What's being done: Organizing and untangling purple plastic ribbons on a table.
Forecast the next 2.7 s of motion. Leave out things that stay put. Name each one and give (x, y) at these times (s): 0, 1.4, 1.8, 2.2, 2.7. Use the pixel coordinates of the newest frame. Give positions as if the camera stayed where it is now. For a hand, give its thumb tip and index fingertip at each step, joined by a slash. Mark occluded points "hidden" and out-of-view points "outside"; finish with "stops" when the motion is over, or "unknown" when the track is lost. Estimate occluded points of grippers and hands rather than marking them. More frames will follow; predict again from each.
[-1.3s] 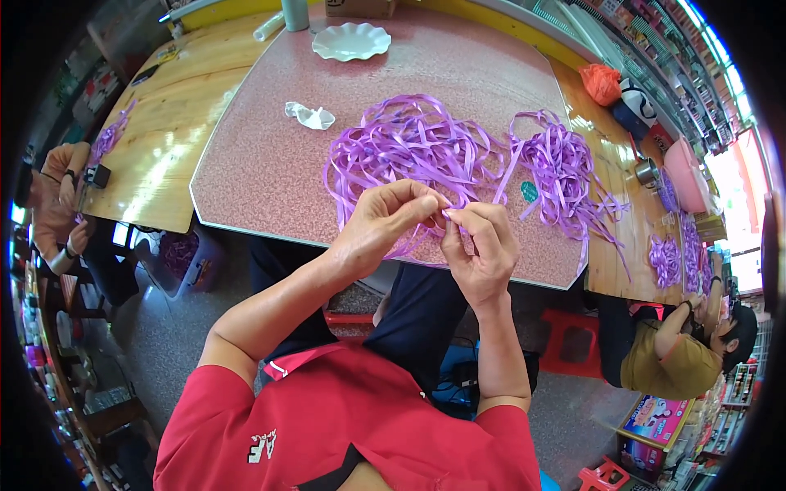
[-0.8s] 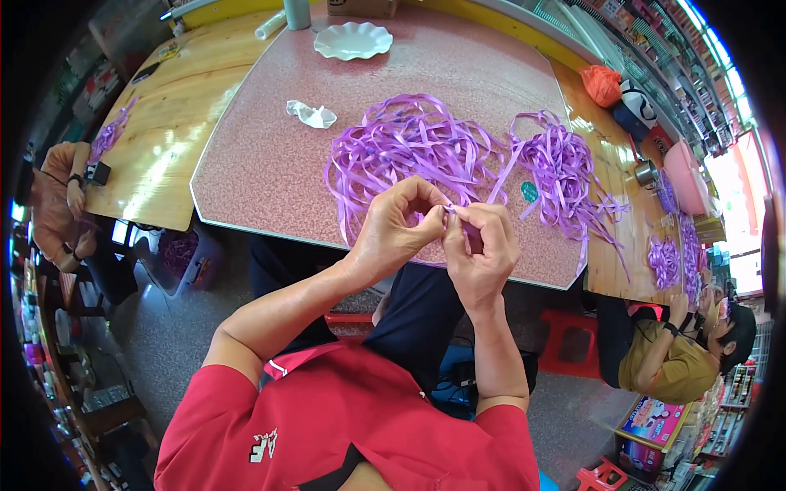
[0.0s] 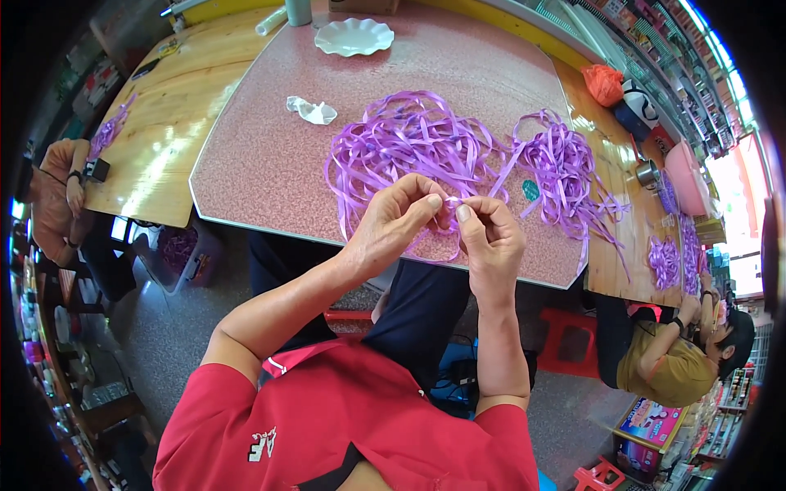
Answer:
purple plastic ribbon strand: (451, 204) (455, 205) (451, 210) (457, 218) (444, 223)
left hand: (442, 202)/(444, 201) (445, 220)/(443, 210) (412, 191)/(412, 186) (437, 211)/(451, 187) (435, 222)/(434, 212)
right hand: (463, 209)/(461, 204) (468, 205)/(465, 199) (475, 213)/(473, 203) (469, 219)/(462, 207) (453, 223)/(451, 205)

